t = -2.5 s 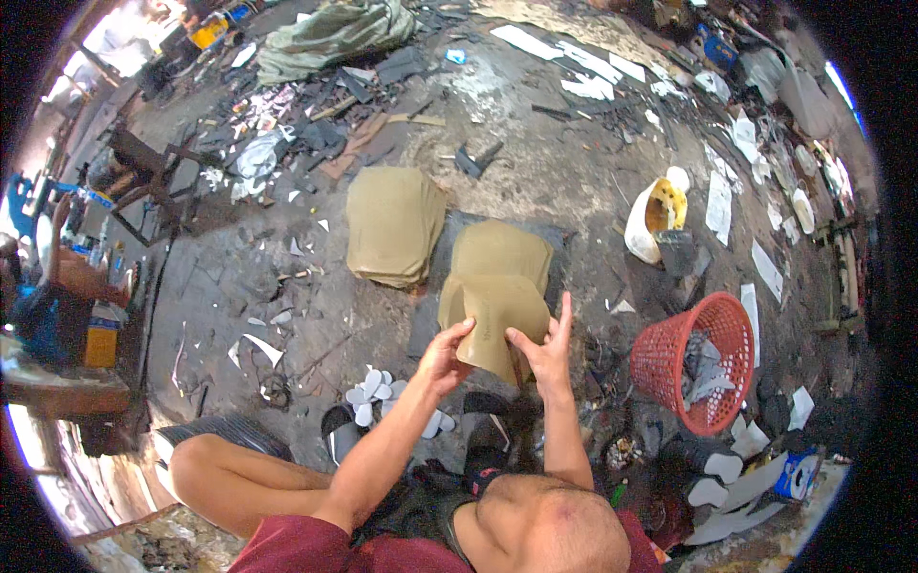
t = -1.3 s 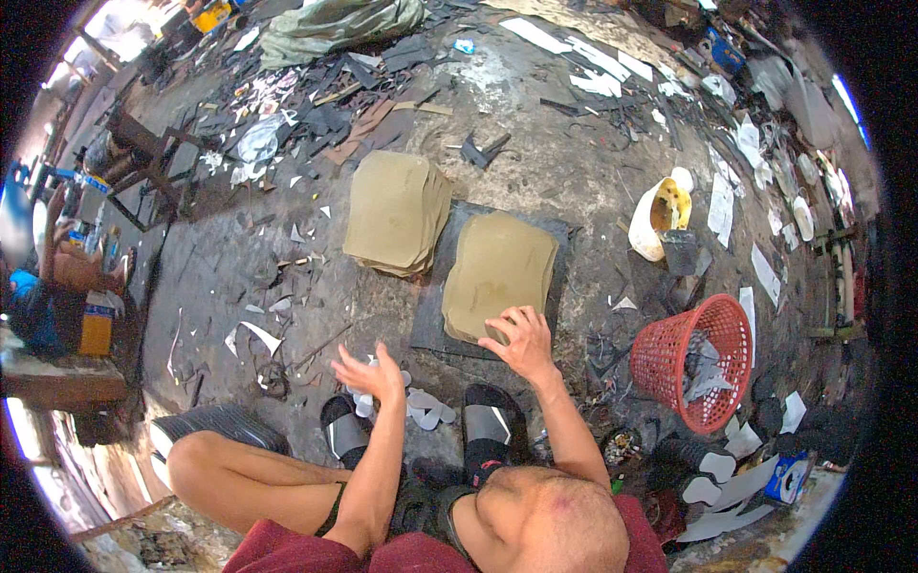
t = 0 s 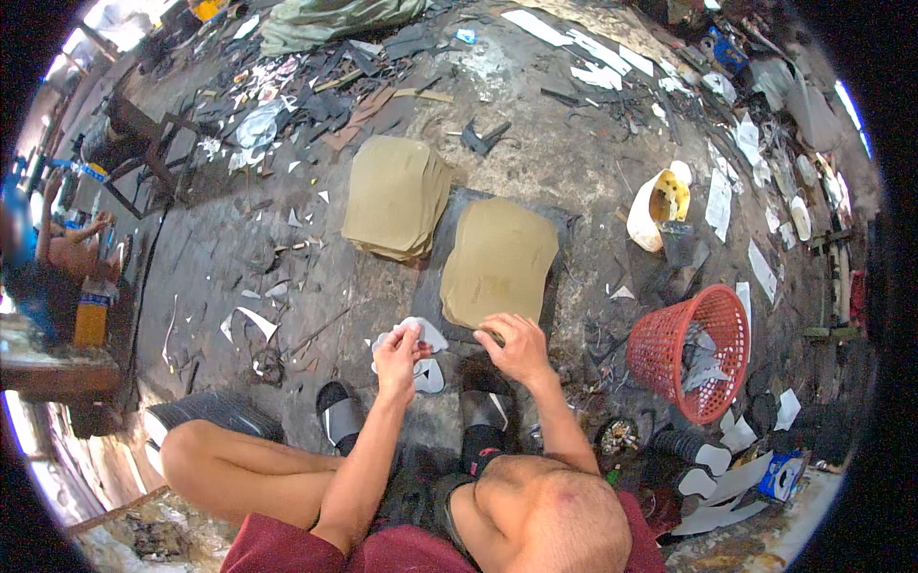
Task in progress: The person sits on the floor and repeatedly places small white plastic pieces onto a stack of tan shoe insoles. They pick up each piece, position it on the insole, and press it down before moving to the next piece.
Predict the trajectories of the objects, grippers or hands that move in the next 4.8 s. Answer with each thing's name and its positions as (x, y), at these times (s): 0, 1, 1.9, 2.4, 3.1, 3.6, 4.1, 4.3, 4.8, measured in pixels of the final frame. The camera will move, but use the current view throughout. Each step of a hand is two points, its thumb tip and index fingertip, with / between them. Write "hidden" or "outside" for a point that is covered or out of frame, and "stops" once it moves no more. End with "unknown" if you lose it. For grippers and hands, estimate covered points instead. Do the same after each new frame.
tan insole sheet: (499, 264) (537, 251) (504, 256) (503, 257) (512, 264) (504, 271) stops
small white plastic piece: (410, 329) (481, 294) (479, 306) hidden hidden hidden hidden hidden hidden
small white plastic piece: hidden hidden hidden hidden hidden hidden (416, 328) (430, 327) (401, 299)
left hand: (417, 329)/(418, 328) (475, 312)/(477, 298) (479, 325)/(479, 313) (480, 326)/(472, 309) (483, 300)/(486, 290) (435, 292)/(451, 303) (416, 339)/(405, 326) (428, 339)/(427, 330) (391, 327)/(393, 315)
right hand: (484, 324)/(489, 317) (530, 303)/(524, 289) (496, 309)/(496, 299) (495, 318)/(495, 306) (533, 298)/(583, 257) (512, 337)/(528, 302) (483, 304)/(503, 284) (437, 338)/(438, 324) (440, 357)/(437, 344)

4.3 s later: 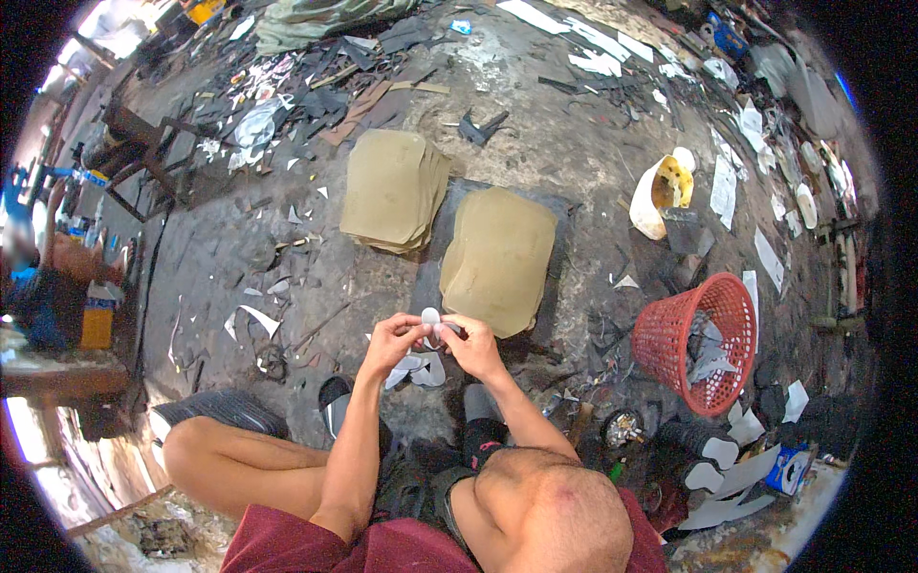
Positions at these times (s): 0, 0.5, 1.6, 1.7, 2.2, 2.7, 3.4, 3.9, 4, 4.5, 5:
tan insole sheet: (502, 261) (502, 261) (516, 248) (515, 243) (513, 249) (512, 250) (510, 254) (501, 278) (493, 265) (400, 174) (385, 190)
small white plastic piece: (430, 319) (399, 292) (488, 288) (487, 286) hidden hidden hidden hidden hidden hidden hidden
left hand: (428, 332)/(427, 323) (389, 321)/(391, 309) (477, 312)/(484, 295) (478, 307)/(487, 290) (474, 309)/(477, 298) (488, 324)/(483, 303) (491, 316)/(484, 286) (476, 289)/(491, 288) (470, 283)/(486, 284) (374, 210)/(360, 194) (367, 239)/(359, 243)
right hand: (436, 331)/(439, 317) (441, 351)/(437, 337) (509, 300)/(508, 287) (511, 289)/(510, 277) (497, 306)/(498, 290) (499, 310)/(500, 302) (526, 284)/(558, 258) (512, 296)/(560, 262) (505, 293)/(558, 267) (521, 289)/(540, 266) (503, 265)/(513, 246)

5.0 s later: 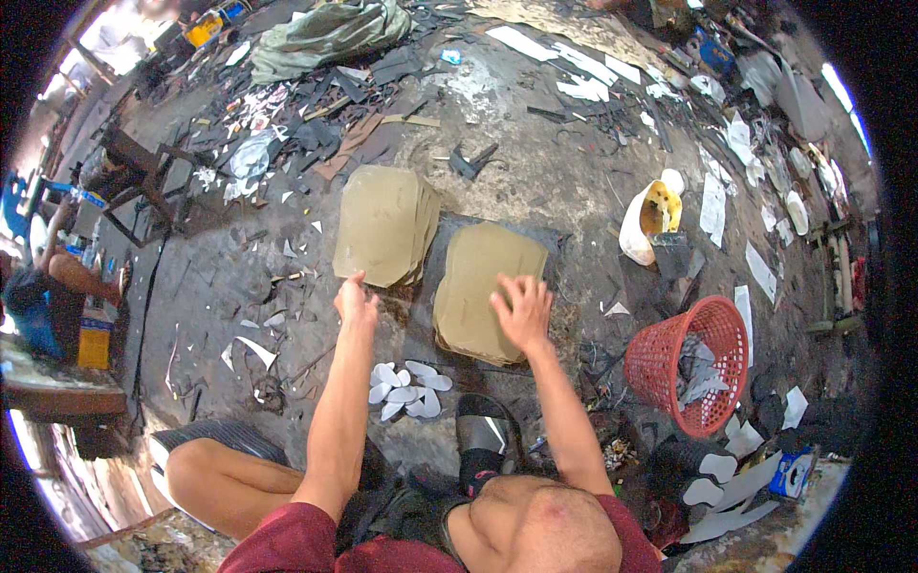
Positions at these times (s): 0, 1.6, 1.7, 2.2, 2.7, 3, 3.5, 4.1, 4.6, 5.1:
tan insole sheet: (489, 289) (518, 350) (534, 345) (494, 297) (494, 297) (494, 297) (494, 297) (494, 297) (494, 297) (509, 279)
small white plastic piece: hidden hidden (398, 380) (398, 359) (422, 358) (431, 358) (391, 362) (426, 347) (429, 326) hidden
small white plastic piece: hidden hidden hidden hidden hidden hidden (469, 352) (447, 365) (466, 372) (466, 372)
left hand: (361, 274)/(353, 278) (471, 391)/(462, 363) (410, 374)/(396, 356) (400, 367)/(391, 364) (412, 354)/(413, 348) (430, 370)/(422, 340) (399, 367)/(394, 362) (428, 366)/(418, 342) (430, 342)/(425, 335) (468, 339)/(471, 327)
right hand: (495, 298)/(504, 279) (567, 390)/(568, 377) (589, 376)/(588, 355) (517, 301)/(525, 279) (441, 366)/(433, 360) (451, 358)/(446, 354) (480, 357)/(475, 348) (454, 360)/(448, 348) (478, 339)/(489, 315) (506, 335)/(501, 315)

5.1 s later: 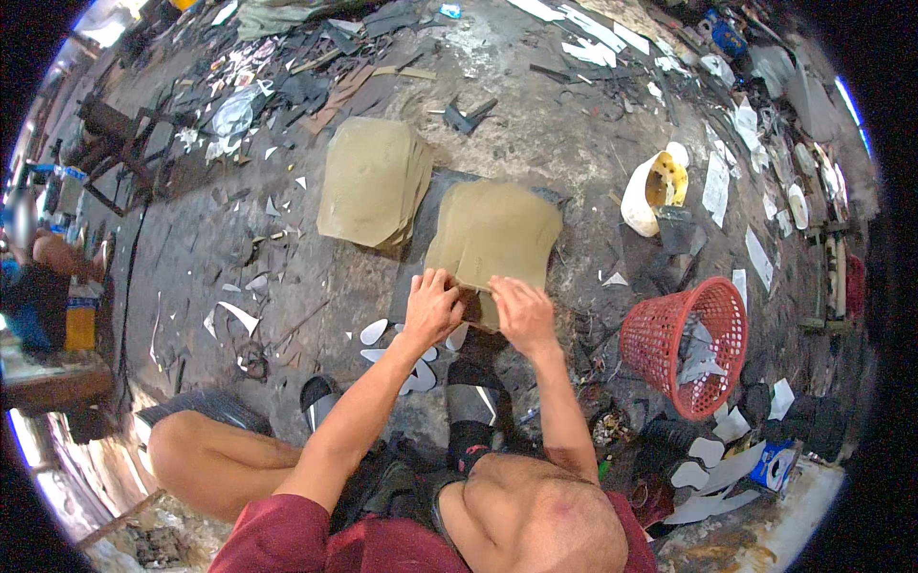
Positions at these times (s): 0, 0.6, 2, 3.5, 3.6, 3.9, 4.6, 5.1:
tan insole sheet: (506, 241) (507, 243) (501, 296) (505, 247) (506, 244) (505, 247) (498, 247) (492, 240)
left hand: (460, 302)/(463, 290) (459, 301)/(465, 282) (463, 318)/(469, 296) (465, 305)/(466, 293) (467, 304)/(470, 290) (467, 302)/(467, 291) (477, 315)/(470, 296) (448, 289)/(412, 266)
right hand: (501, 300)/(496, 279) (494, 294)/(491, 277) (526, 303)/(539, 268) (489, 298)/(488, 284) (495, 292)/(494, 279) (494, 295)/(491, 279) (491, 306)/(492, 286) (522, 271)/(531, 251)

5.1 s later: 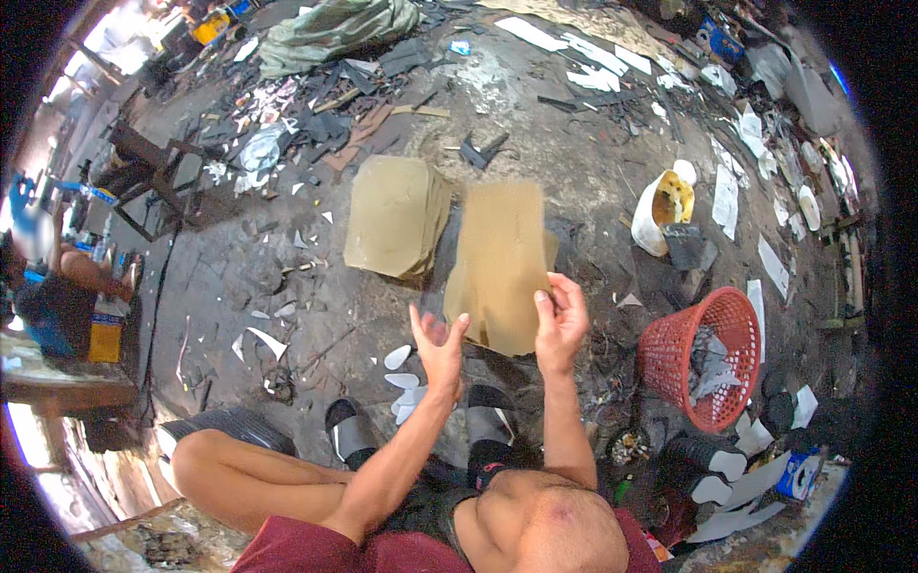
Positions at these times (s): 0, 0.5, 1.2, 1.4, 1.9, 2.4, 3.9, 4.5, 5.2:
tan insole sheet: (505, 266) (388, 211) stops
tan insole sheet: hidden (499, 278) (499, 278) (499, 278) (499, 278) (566, 225) (548, 250) (526, 275) (517, 275)
small white plastic piece: hidden hidden hidden hidden (440, 362) hidden (494, 306) (491, 310) hidden
left hand: (466, 314)/(433, 294) (379, 251)/(370, 245) (482, 371)/(482, 340) (484, 373)/(483, 340) (452, 350)/(439, 327) (519, 350)/(504, 313) (492, 324)/(488, 316) (483, 330)/(488, 314) (493, 343)/(485, 327)
right hand: (535, 295)/(543, 276) (489, 329)/(493, 313) (536, 242)/(544, 232) (529, 251)/(531, 243) (473, 323)/(481, 314) (627, 210)/(627, 208) (533, 315)/(528, 296) (512, 318)/(511, 302) (502, 333)/(502, 321)

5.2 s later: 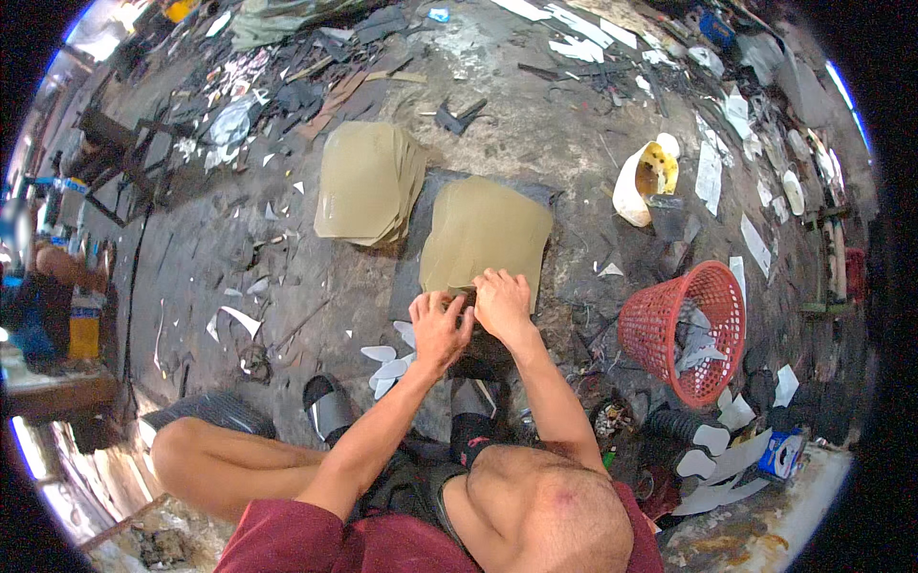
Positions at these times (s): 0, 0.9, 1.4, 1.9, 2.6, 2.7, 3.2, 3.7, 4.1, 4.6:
tan insole sheet: (495, 242) (498, 267) (501, 272) (484, 249) (494, 244) (502, 224) (496, 237) (497, 238) (494, 237) (488, 237)
small white plastic piece: hidden hidden (393, 299) (423, 328) (461, 277) (470, 273) (469, 277) (469, 281) (468, 284) hidden
left hand: (471, 312)/(463, 296) (468, 278)/(481, 278) (401, 297)/(396, 296) (420, 338)/(415, 331) (450, 291)/(450, 283) (460, 287)/(462, 279) (457, 299)/(459, 289) (460, 298)/(463, 285) (468, 313)/(464, 298) (468, 304)/(460, 285)
right hand: (480, 302)/(480, 290) (504, 284)/(573, 234) (522, 264)/(536, 250) (448, 316)/(454, 299) (512, 275)/(512, 265) (527, 266)/(527, 253) (485, 288)/(484, 275) (488, 287)/(487, 271) (482, 280)/(486, 277) (483, 294)/(485, 281)

